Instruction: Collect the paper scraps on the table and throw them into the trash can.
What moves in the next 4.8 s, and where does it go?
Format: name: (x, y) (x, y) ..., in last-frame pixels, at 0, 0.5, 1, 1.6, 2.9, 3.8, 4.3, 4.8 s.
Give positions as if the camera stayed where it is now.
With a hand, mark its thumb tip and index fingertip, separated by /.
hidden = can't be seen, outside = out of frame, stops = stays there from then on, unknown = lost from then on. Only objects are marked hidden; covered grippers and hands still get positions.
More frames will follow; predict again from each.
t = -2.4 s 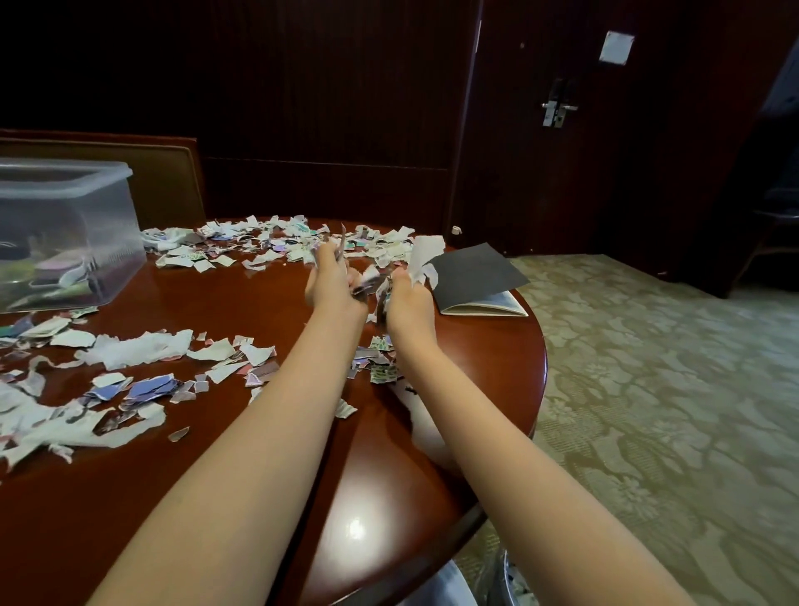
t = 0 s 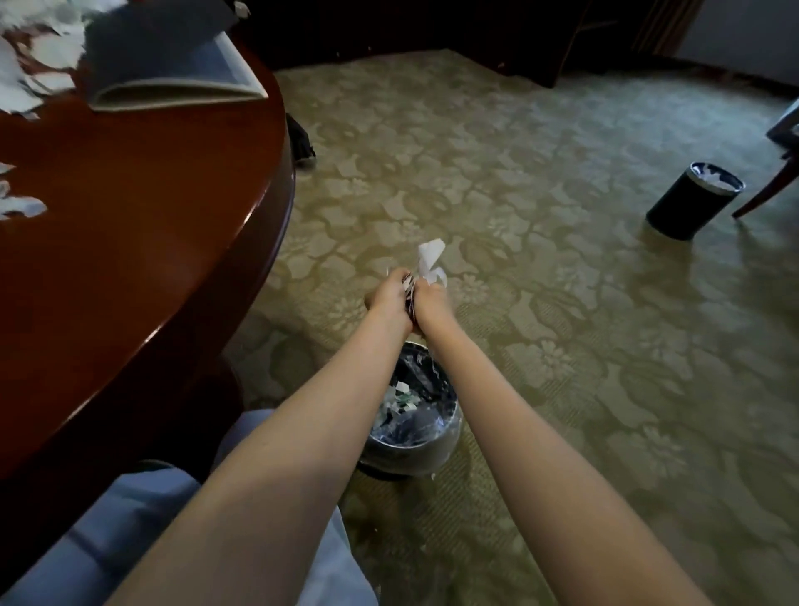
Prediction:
bunch of torn paper scraps: (418, 277) (399, 364) (405, 383) (402, 394) (379, 396) stops
left hand: (404, 278)/(408, 283) (386, 344)/(398, 352) (394, 357)/(407, 361) (390, 367)/(397, 369) (433, 230)/(451, 233) outside/(3, 12) outside outside
right hand: (415, 280)/(406, 283) (399, 352)/(391, 361) (397, 379)/(396, 374) (394, 382)/(385, 381) (455, 280)/(442, 272) (75, 88)/(49, 70) outside outside

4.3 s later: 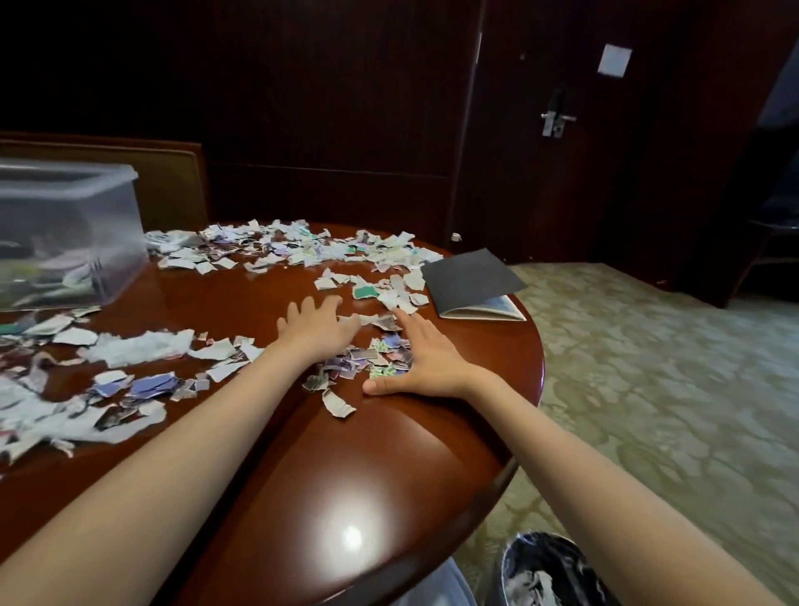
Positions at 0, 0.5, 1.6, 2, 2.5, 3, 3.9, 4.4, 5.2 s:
handful of white and green paper scraps: (210, 362) (210, 362) (242, 359) (287, 361) (278, 369) (302, 362) (354, 355) (344, 333) (331, 299)
handful of white and purple paper scraps: (381, 355) (361, 345) (357, 357) (343, 360) (353, 349) (378, 335) (415, 328) (420, 324) (433, 320)
left hand: (357, 316)/(338, 298) (323, 322)/(328, 313) (246, 318)/(226, 325) (299, 313)/(301, 314) (303, 368)/(292, 296) (329, 413)/(319, 315) (377, 350)/(369, 345) (362, 330)/(358, 334) (340, 278)/(337, 280)
right hand: (362, 385)/(389, 304) (342, 362)/(352, 316) (349, 325)/(350, 340) (305, 387)/(326, 321) (343, 350)/(337, 338) (365, 326)/(361, 306) (414, 310)/(407, 311) (412, 302)/(411, 309) (424, 308)/(426, 310)

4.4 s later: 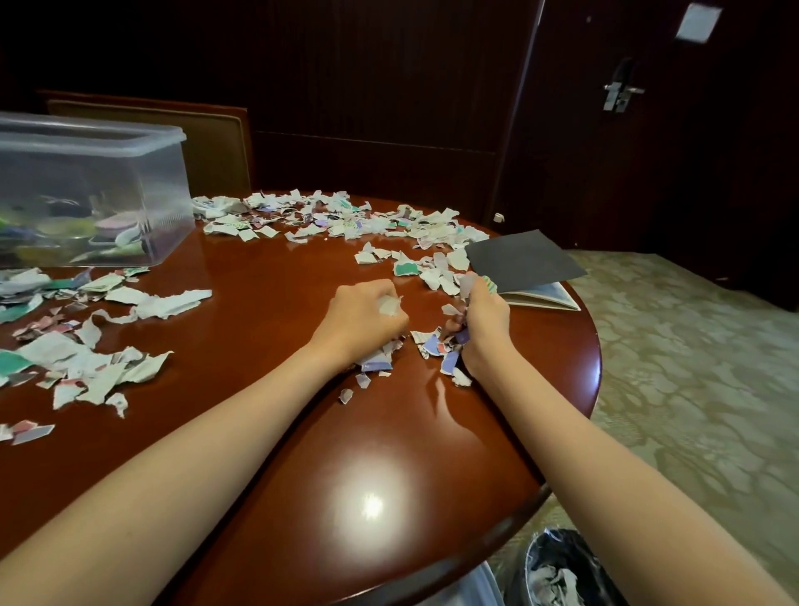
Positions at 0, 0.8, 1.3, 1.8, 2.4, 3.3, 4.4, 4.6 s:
handful of white and green paper scraps: (387, 310) (374, 274) (418, 279) (472, 275) (605, 312) (658, 471) (581, 583) (589, 592)
handful of white and purple paper scraps: (466, 306) (480, 303) (488, 309) (516, 318) (663, 364) (702, 512) outside outside
left hand: (405, 309)/(401, 312) (385, 252)/(382, 253) (433, 263)/(422, 269) (487, 259)/(481, 268) (632, 294)/(621, 300) (681, 464)/(676, 465) (609, 545)/(618, 574) (619, 552)/(623, 570)
right hand: (459, 282)/(459, 290) (472, 289)/(475, 292) (482, 288)/(491, 299) (510, 292)/(518, 306) (664, 334)/(677, 354) (701, 490)/(716, 506) (612, 587)/(599, 605) (622, 600)/(601, 603)

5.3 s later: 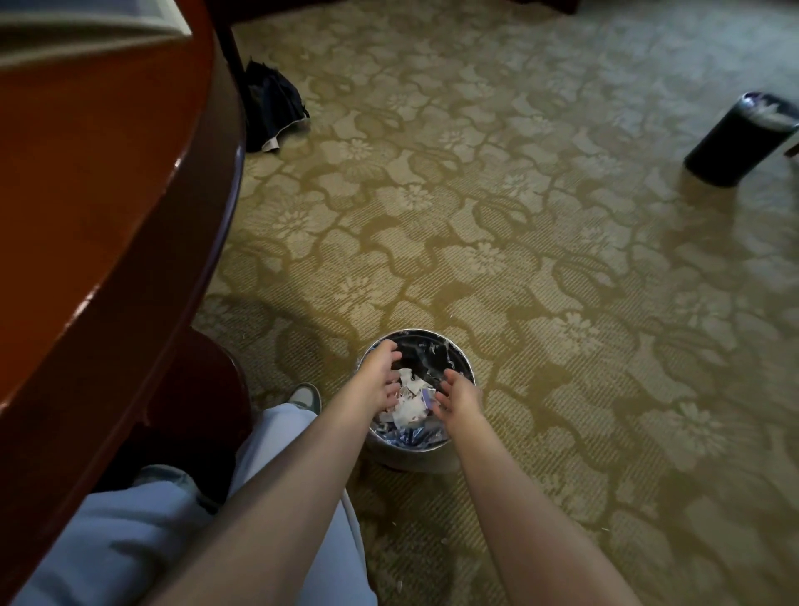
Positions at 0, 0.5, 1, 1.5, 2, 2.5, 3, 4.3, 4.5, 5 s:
left hand: (397, 347)/(404, 358) (421, 285)/(442, 291) (409, 79)/(447, 104) unknown
right hand: (446, 379)/(439, 375) (480, 314)/(469, 305) (460, 135)/(436, 117) outside outside unknown

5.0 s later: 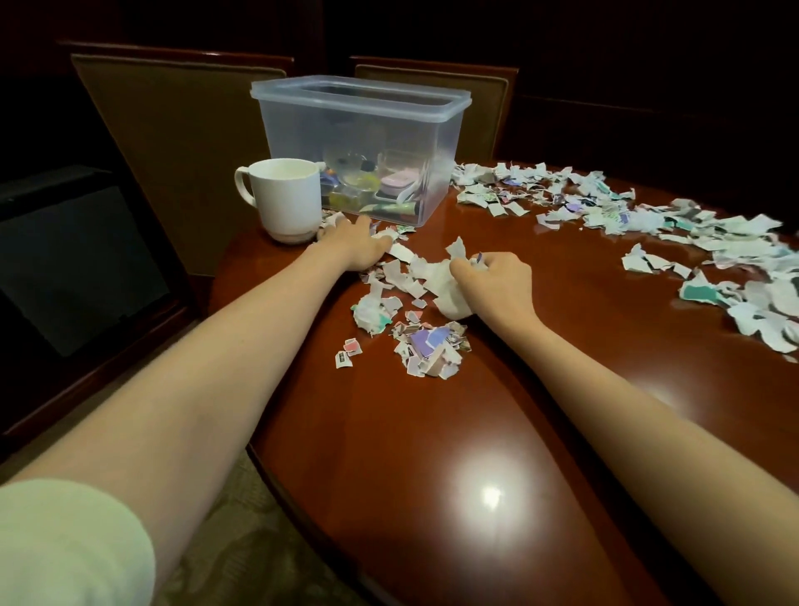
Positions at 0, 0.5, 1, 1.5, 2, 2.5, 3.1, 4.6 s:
handful of mixed paper scraps: (387, 256) (384, 260) (391, 267) (385, 266) (385, 277) (398, 300) (438, 323) (454, 307)
handful of white paper scraps: (449, 281) (444, 269) (442, 270) (443, 271) (420, 268) (450, 293) (501, 334) (528, 308)
left hand: (390, 237)/(365, 215) (392, 211)/(375, 208) (405, 231)/(404, 233) (386, 223)/(355, 211) (396, 225)/(410, 234) (416, 246)/(432, 243) (475, 269)/(495, 271) (484, 344)/(473, 256)
right hand: (457, 264)/(481, 283) (452, 264)/(462, 251) (453, 248)/(459, 233) (450, 246)/(453, 228) (410, 244)/(410, 227) (433, 264)/(423, 269) (520, 334)/(535, 288) (541, 274)/(547, 308)

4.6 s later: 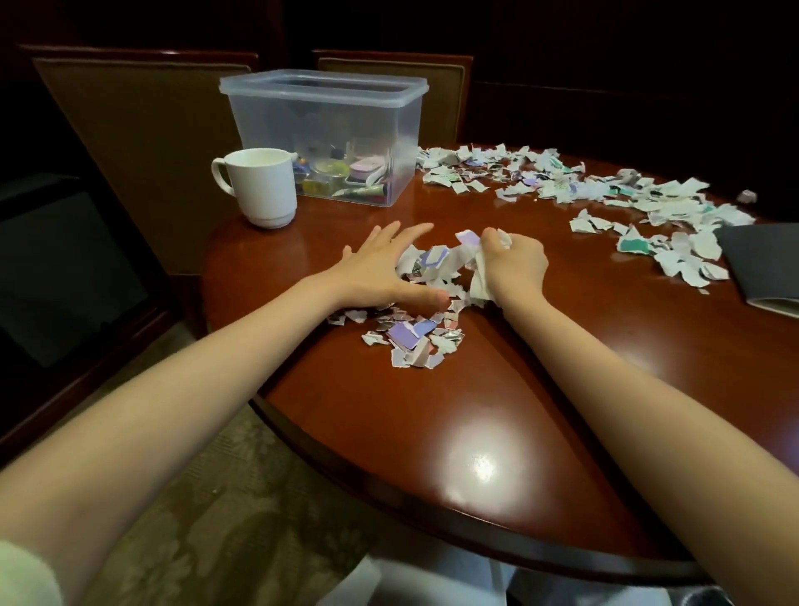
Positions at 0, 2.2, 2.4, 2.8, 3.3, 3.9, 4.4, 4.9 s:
handful of mixed paper scraps: (422, 272) hidden outside outside outside outside outside outside
handful of white paper scraps: (484, 265) hidden outside outside outside outside outside outside

